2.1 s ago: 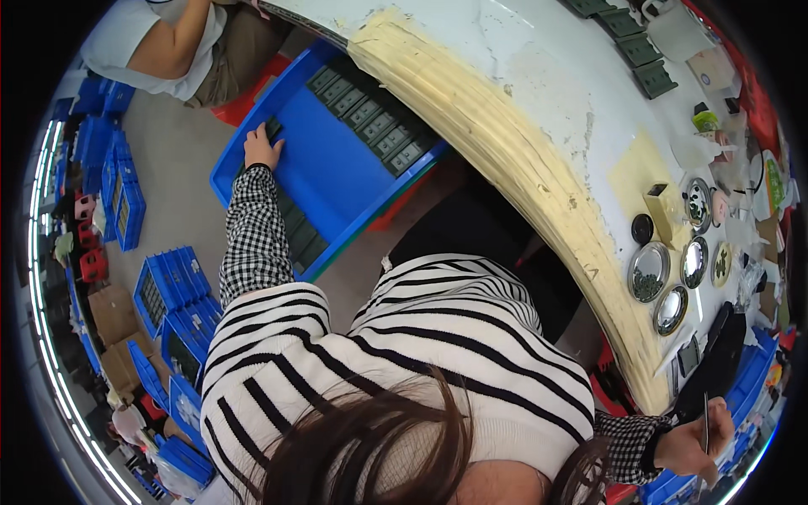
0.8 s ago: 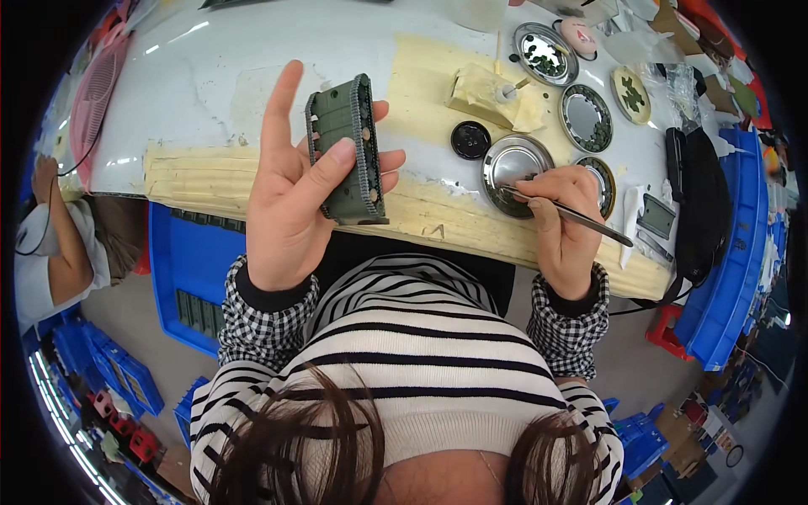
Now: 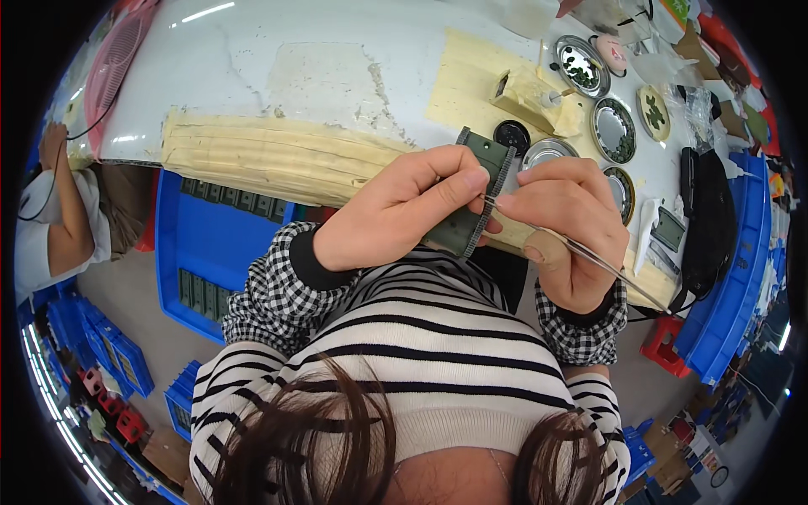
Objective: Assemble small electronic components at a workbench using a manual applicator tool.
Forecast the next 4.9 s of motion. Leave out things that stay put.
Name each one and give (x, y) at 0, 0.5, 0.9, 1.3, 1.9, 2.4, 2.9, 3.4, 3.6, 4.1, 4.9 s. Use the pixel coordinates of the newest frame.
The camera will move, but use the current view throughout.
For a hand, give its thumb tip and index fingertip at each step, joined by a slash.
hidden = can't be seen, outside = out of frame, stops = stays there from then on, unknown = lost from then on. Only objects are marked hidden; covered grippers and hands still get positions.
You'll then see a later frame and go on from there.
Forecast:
green model tank hull: (472, 192) (464, 185) (463, 183) (462, 181) (461, 179) (456, 176) (403, 131) (388, 141) (400, 147) (414, 150) (413, 151)
metal tweezers: (578, 250) (572, 222) (570, 221) (568, 220) (565, 226) (562, 225) (591, 181) (582, 176) (609, 219) (571, 228) (560, 234)
left hand: (476, 174)/(480, 204) (458, 150)/(482, 182) (456, 152)/(481, 180) unknown
right hand: (496, 248)/(504, 197) (542, 211)/(513, 177) (543, 206)/(511, 171) (539, 203)/(508, 169) (504, 203)/(498, 176) (508, 201)/(496, 172) (562, 154)/(541, 147) (552, 150)/(532, 143) (588, 186)/(550, 170) (530, 206)/(502, 186) (518, 209)/(497, 189)

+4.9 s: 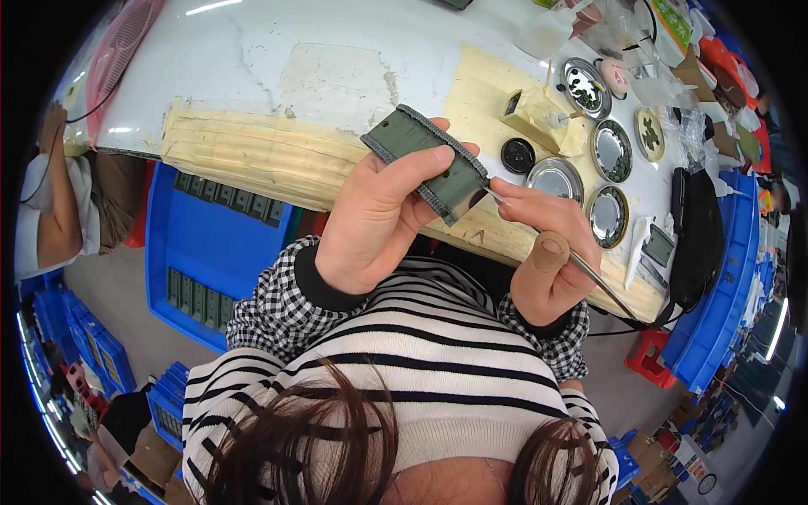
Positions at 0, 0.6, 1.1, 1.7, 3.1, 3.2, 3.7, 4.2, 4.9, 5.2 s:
green model tank hull: (425, 163) (425, 164) (424, 162) (424, 163) (422, 164) (431, 169) (456, 191) (486, 207) (480, 203) (481, 202)
metal tweezers: (564, 250) (554, 261) (543, 259) (544, 267) (594, 243) (591, 241) (601, 247) (567, 279) (594, 235) (593, 234)
left hand: (432, 152)/(441, 127) (434, 152)/(439, 126) (428, 147)/(440, 126) (438, 126)/(445, 126) (434, 161)/(441, 125) (441, 176)/(444, 126) (460, 179)/(476, 176) (488, 187)/(498, 209) stops
right hand: (526, 224)/(507, 204) (505, 233)/(500, 206) (494, 234)/(493, 203) (486, 254)/(493, 208) (566, 219)/(558, 212) (561, 218)/(556, 210) (567, 220)/(561, 211) (510, 251)/(521, 209) (566, 211)/(530, 196) (567, 210)/(529, 197)

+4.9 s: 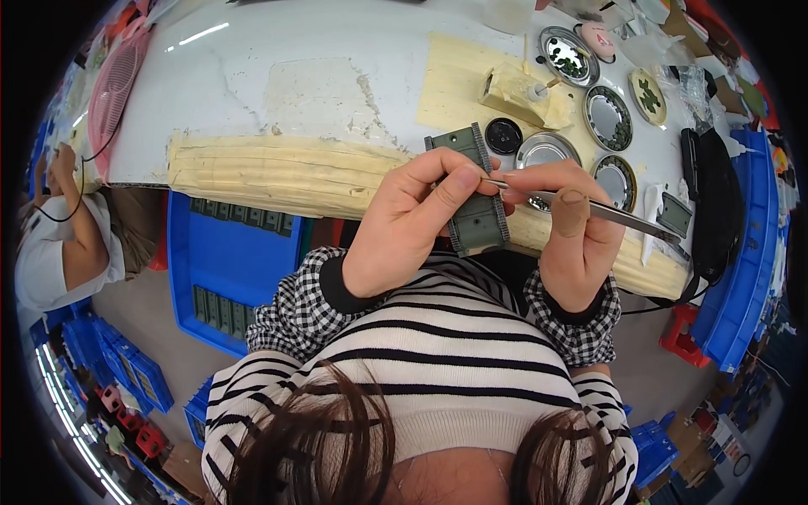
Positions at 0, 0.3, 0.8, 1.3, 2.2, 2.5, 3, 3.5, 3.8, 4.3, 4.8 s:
green model tank hull: (467, 189) (467, 189) (450, 169) hidden hidden (432, 148) stops
metal tweezers: (586, 207) (584, 206) (607, 193) (575, 169) (578, 161) (594, 182) (559, 225) (554, 231) (550, 243) (541, 256) (540, 252)
left hand: (469, 171)/(487, 189) (468, 170)/(487, 188) (441, 165)/(465, 128) unknown
right hand: (550, 186)/(512, 175) (551, 184)/(510, 176) (586, 164)/(547, 155) (537, 146)/(524, 140) (542, 139)/(525, 135) (561, 154)/(532, 151) (516, 204)/(487, 187) (503, 208)/(483, 187) (492, 212)/(481, 189) (478, 225)/(473, 195) (475, 232)/(474, 195)

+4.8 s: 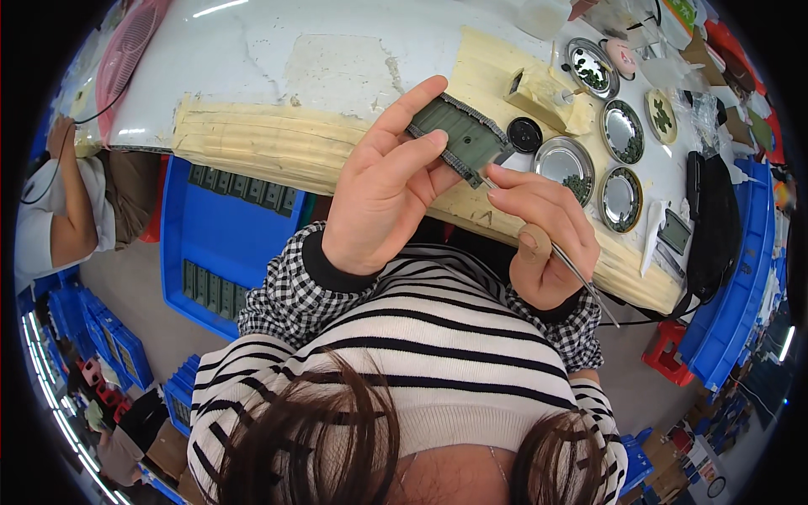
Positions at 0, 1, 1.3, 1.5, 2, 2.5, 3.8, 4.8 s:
green model tank hull: (460, 139) (484, 194) (489, 201) (492, 239) (449, 188) (444, 176) (466, 178) (484, 183)
metal tweezers: (555, 250) (552, 228) (554, 234) (565, 260) (646, 164) (627, 127) (573, 249) (537, 238)
left hand: (436, 131)/(450, 83) (445, 143)/(475, 208) (452, 153)/(476, 220) (455, 255)/(500, 162) (456, 213)/(473, 160) (454, 174)/(465, 130) (491, 190)/(498, 194) (482, 204)/(494, 109)
right hand: (494, 224)/(497, 187) (498, 194)/(512, 162) (499, 203)/(513, 172) (493, 241)/(508, 194) (637, 151)/(633, 138) (613, 140)/(615, 136) (512, 201)/(518, 181) (538, 172)/(539, 148)

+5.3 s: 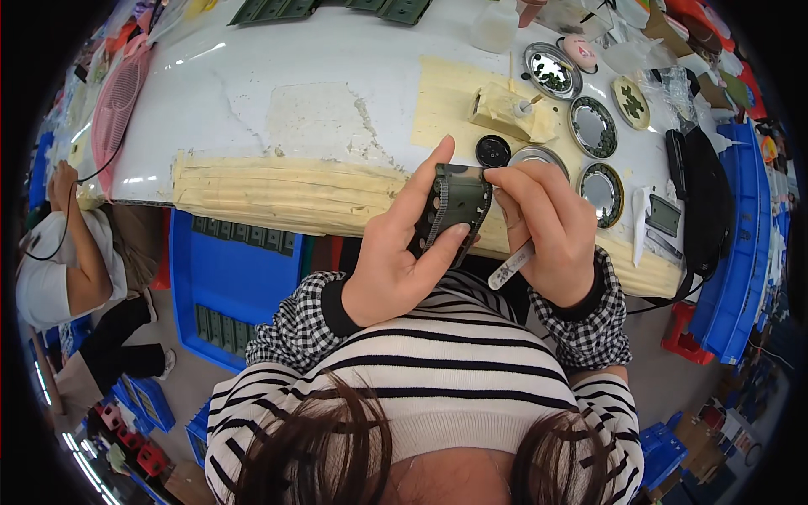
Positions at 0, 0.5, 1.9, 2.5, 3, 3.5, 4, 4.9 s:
metal tweezers: (513, 265) (640, 225) (524, 268) (537, 248) (517, 263) (517, 273) (568, 124) (578, 196)
thin glue applicator stick: (534, 101) (534, 101) (534, 101) (534, 101) (534, 101) (534, 101) (530, 101) (490, 171)
left hand: (457, 231)/(446, 141) (450, 213)/(441, 138) (444, 207)/(459, 214) (455, 221)/(438, 129) (461, 231)/(464, 137) (461, 229)/(459, 136) (448, 192)/(460, 139) (436, 191)/(482, 172)
right hand: (502, 201)/(494, 169) (617, 209)/(622, 204) (474, 221)/(473, 205) (486, 188)/(496, 171) (489, 187)/(491, 169) (482, 200)/(478, 174) (543, 109)/(540, 91) (555, 146)/(530, 139)

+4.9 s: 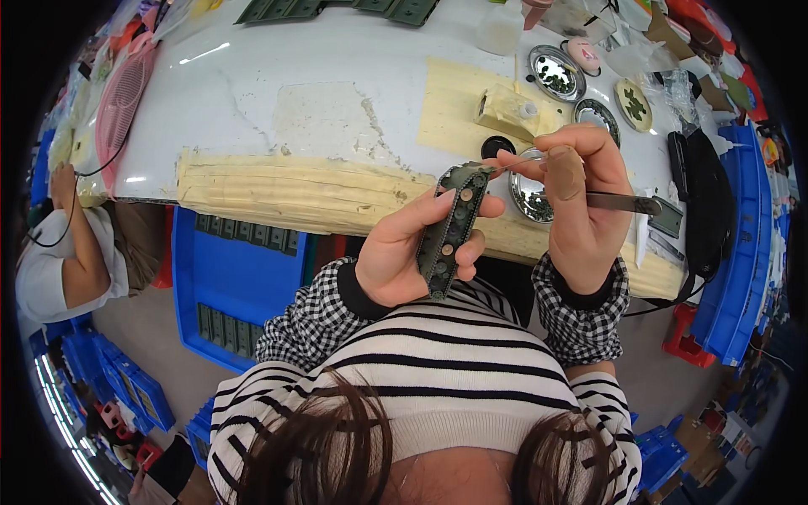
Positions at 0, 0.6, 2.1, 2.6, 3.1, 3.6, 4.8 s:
green model tank hull: (451, 229) (449, 188) (442, 192) (446, 201) (445, 214) (444, 216) (453, 207)
metal tweezers: (583, 196) (593, 155) (564, 132) (557, 283) (533, 290) (564, 290) (526, 302)
thin glue applicator stick: (497, 170) (546, 107) (540, 101) (543, 109) stops
left hand: (443, 191)/(488, 172) (442, 197)/(457, 137) (415, 206)/(458, 158) (408, 204)/(466, 163) (411, 211)/(470, 175) (403, 214)/(470, 176) (427, 232)/(463, 181)
right hand: (562, 146)/(536, 140) (563, 110)/(566, 97) (546, 111)/(545, 91) (498, 201)/(497, 182) (503, 231)/(494, 192) (509, 219)/(510, 190) (513, 230)/(497, 183)

